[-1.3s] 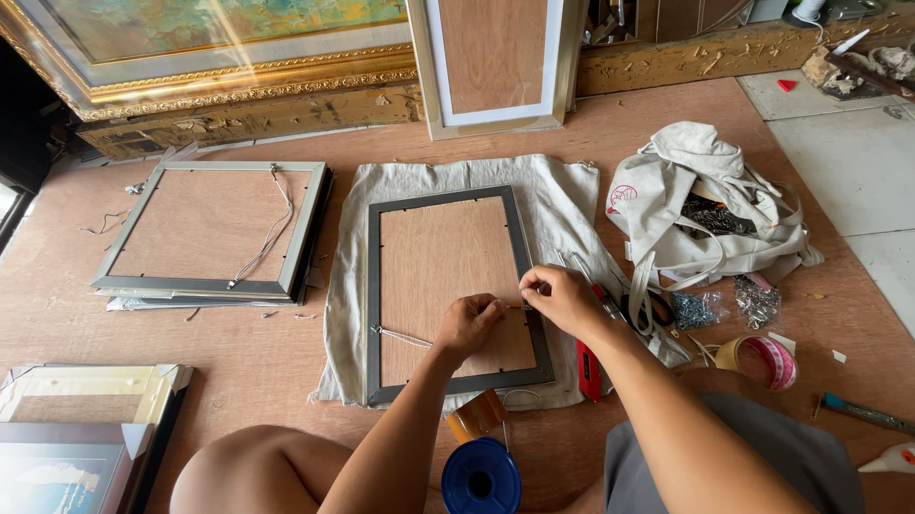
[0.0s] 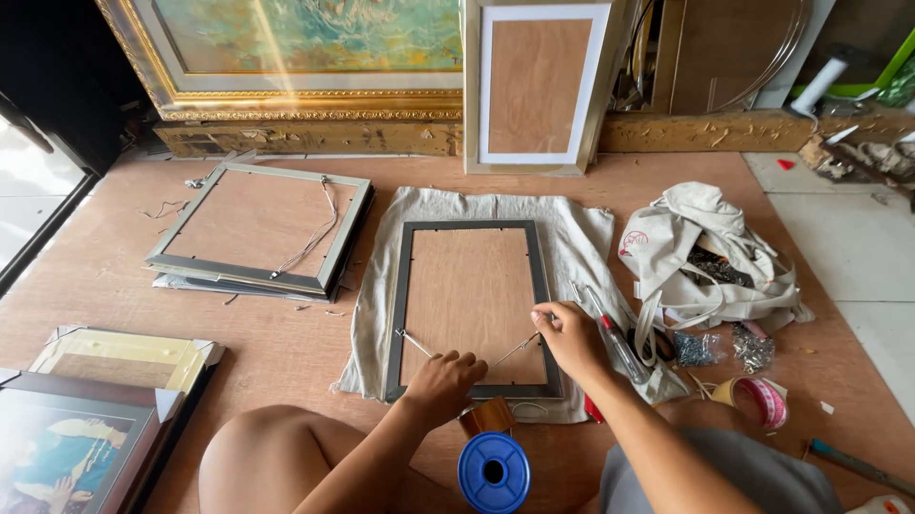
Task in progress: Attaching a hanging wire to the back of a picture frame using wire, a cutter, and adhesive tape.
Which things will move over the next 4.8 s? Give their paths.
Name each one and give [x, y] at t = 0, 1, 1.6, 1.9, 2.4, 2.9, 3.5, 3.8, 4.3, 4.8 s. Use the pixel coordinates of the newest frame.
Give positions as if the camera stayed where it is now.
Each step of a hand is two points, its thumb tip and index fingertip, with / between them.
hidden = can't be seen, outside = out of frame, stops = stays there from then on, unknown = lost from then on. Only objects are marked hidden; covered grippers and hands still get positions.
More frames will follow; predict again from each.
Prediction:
champagne picture frame with white mat: [472, 307] [476, 190] [358, 161] [268, 180] [235, 206] [247, 212] [239, 242] stops
left hand: [466, 394]/[474, 378] [448, 165]/[430, 89] [244, 256]/[251, 263] [234, 265]/[258, 251] [268, 260]/[273, 272] [294, 265]/[290, 283] [353, 349]/[344, 362] [339, 477]/[343, 473] [359, 449]/[352, 446] [353, 447]/[347, 450]
right hand: [536, 316]/[534, 312] [518, 179]/[526, 166] [458, 164]/[456, 182] [360, 195]/[352, 207] [312, 207]/[347, 209] [356, 234]/[372, 259] [606, 393]/[606, 394] [600, 430]/[570, 395] [524, 320]/[420, 321] [538, 350]/[447, 391]

